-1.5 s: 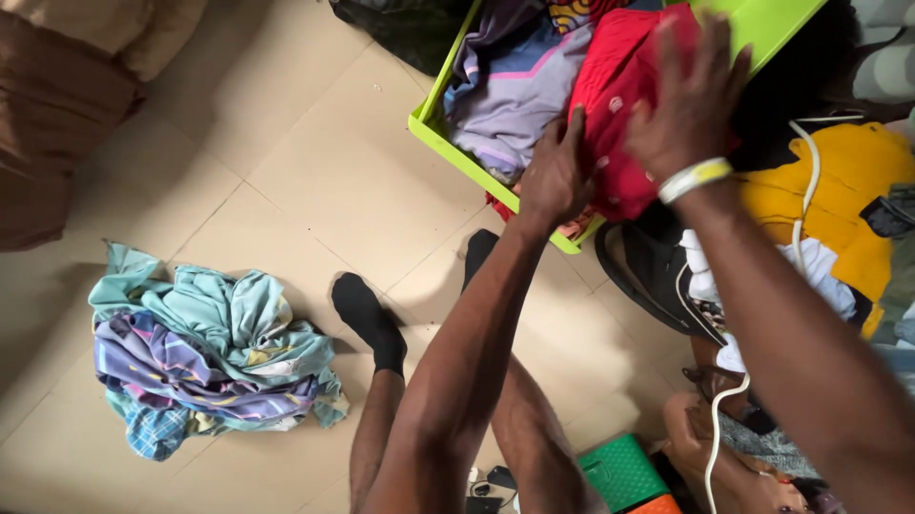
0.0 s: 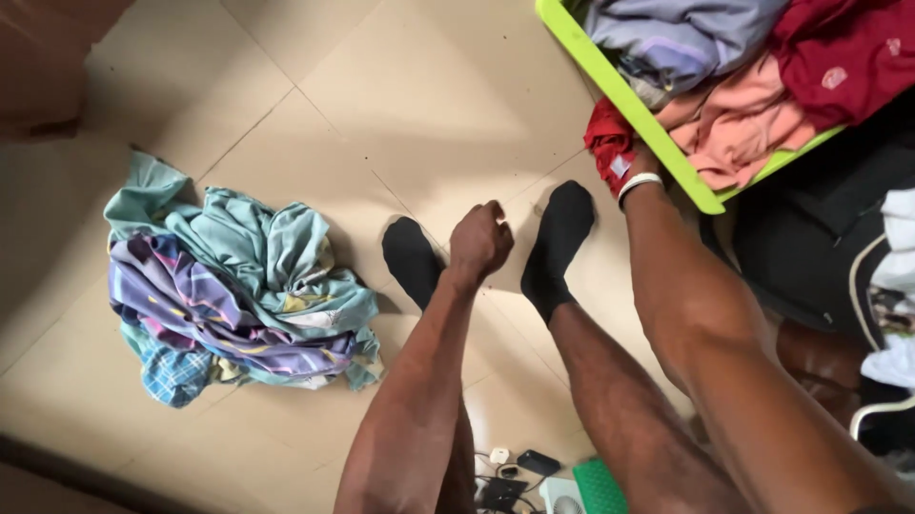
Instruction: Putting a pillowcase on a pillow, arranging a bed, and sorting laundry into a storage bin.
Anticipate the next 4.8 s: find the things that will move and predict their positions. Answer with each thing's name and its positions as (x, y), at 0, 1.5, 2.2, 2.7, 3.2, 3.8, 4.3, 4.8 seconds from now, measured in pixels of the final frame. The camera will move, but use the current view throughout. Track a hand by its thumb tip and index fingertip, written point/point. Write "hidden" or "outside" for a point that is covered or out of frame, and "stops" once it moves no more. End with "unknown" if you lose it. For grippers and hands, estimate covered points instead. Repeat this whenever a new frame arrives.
bundle of teal and purple linens: (236, 293) (236, 293) (236, 293) (159, 295) (159, 235) (50, 307) outside hidden
small bright red cloth: (610, 143) outside outside stops
left hand: (500, 222)/(497, 211) (719, 230)/(710, 209) (377, 335)/(387, 314) (188, 342)/(161, 343) (145, 294)/(141, 318) outside/(6, 371) outside unknown
right hand: (639, 126)/(628, 121) outside (442, 299)/(455, 292) (94, 348)/(82, 246) (107, 215)/(43, 148) (18, 243)/(45, 249) outside unknown

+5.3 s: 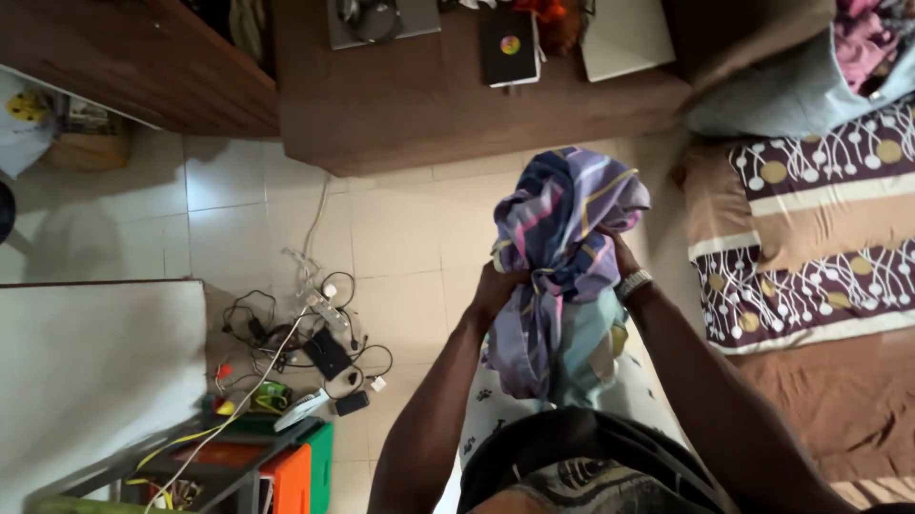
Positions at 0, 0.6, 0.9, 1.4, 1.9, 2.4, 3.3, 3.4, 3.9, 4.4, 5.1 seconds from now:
bundle of teal and purple linens: (563, 268) (504, 254) (435, 250) (252, 117) outside (369, 334) (369, 334) (369, 334) hidden hidden hidden
left hand: (531, 278)/(531, 264) (490, 238)/(495, 231) (435, 232)/(443, 217) (261, 135)/(284, 129) (149, 39)/(147, 44) (410, 157)/(408, 145) outside outside outside outside outside
right hand: (594, 227)/(593, 218) (536, 205)/(546, 191) (500, 218)/(483, 204) (380, 96)/(367, 96) outside (493, 174)/(494, 182) outside outside outside outside outside

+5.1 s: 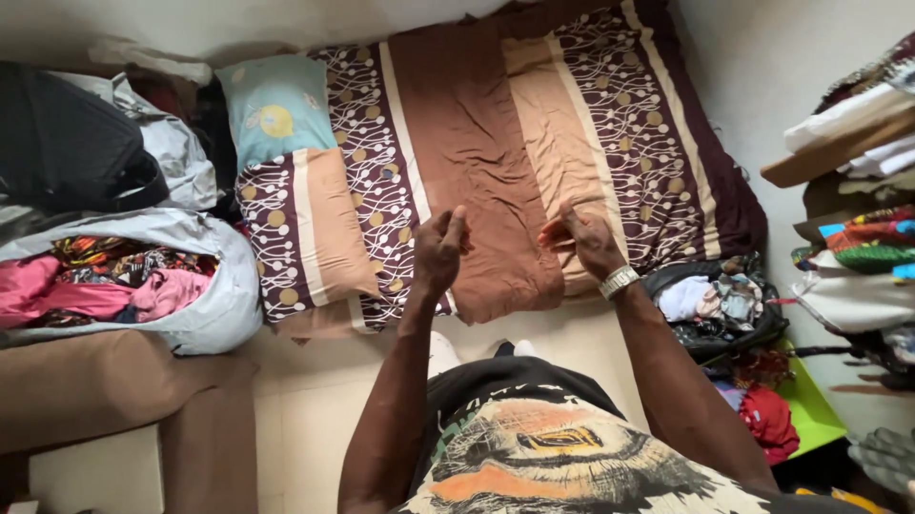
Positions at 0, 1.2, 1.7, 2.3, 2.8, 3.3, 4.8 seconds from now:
teal lemon-print pillow: (276, 111) (276, 111) (276, 111) (276, 111) (276, 111) (276, 111) (294, 134)
purple and tan patterned pillow: (305, 233) (305, 233) (305, 233) (305, 233) (305, 233) (328, 235) (311, 196)
left hand: (460, 211)/(467, 235) (400, 128)/(409, 175) (417, 96)/(426, 126) (443, 102)/(439, 118) (338, 168)/(339, 179) (313, 240)/(293, 239) (287, 156)/(268, 159)
right hand: (567, 205)/(549, 234) (514, 116)/(529, 166) (504, 115)/(516, 141) (497, 89)/(503, 112) (385, 136)/(395, 155) (356, 222)/(370, 227) (332, 151)/(352, 139)

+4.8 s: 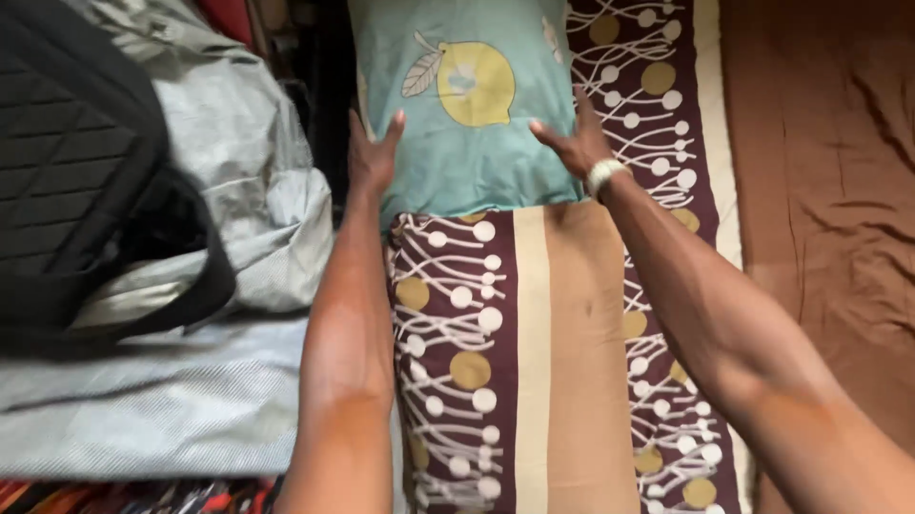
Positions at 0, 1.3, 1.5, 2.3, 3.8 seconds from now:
teal lemon-print pillow: (465, 89) (471, 47) outside stops
purple and tan patterned pillow: (512, 364) (512, 364) (487, 328) (510, 395) hidden
left hand: (406, 121)/(351, 111) (408, 186)/(372, 168) (387, 246)/(366, 233) outside/(501, 491) unknown
right hand: (531, 133)/(580, 93) (536, 148)/(564, 115) (574, 215)/(594, 221) outside/(742, 492) unknown

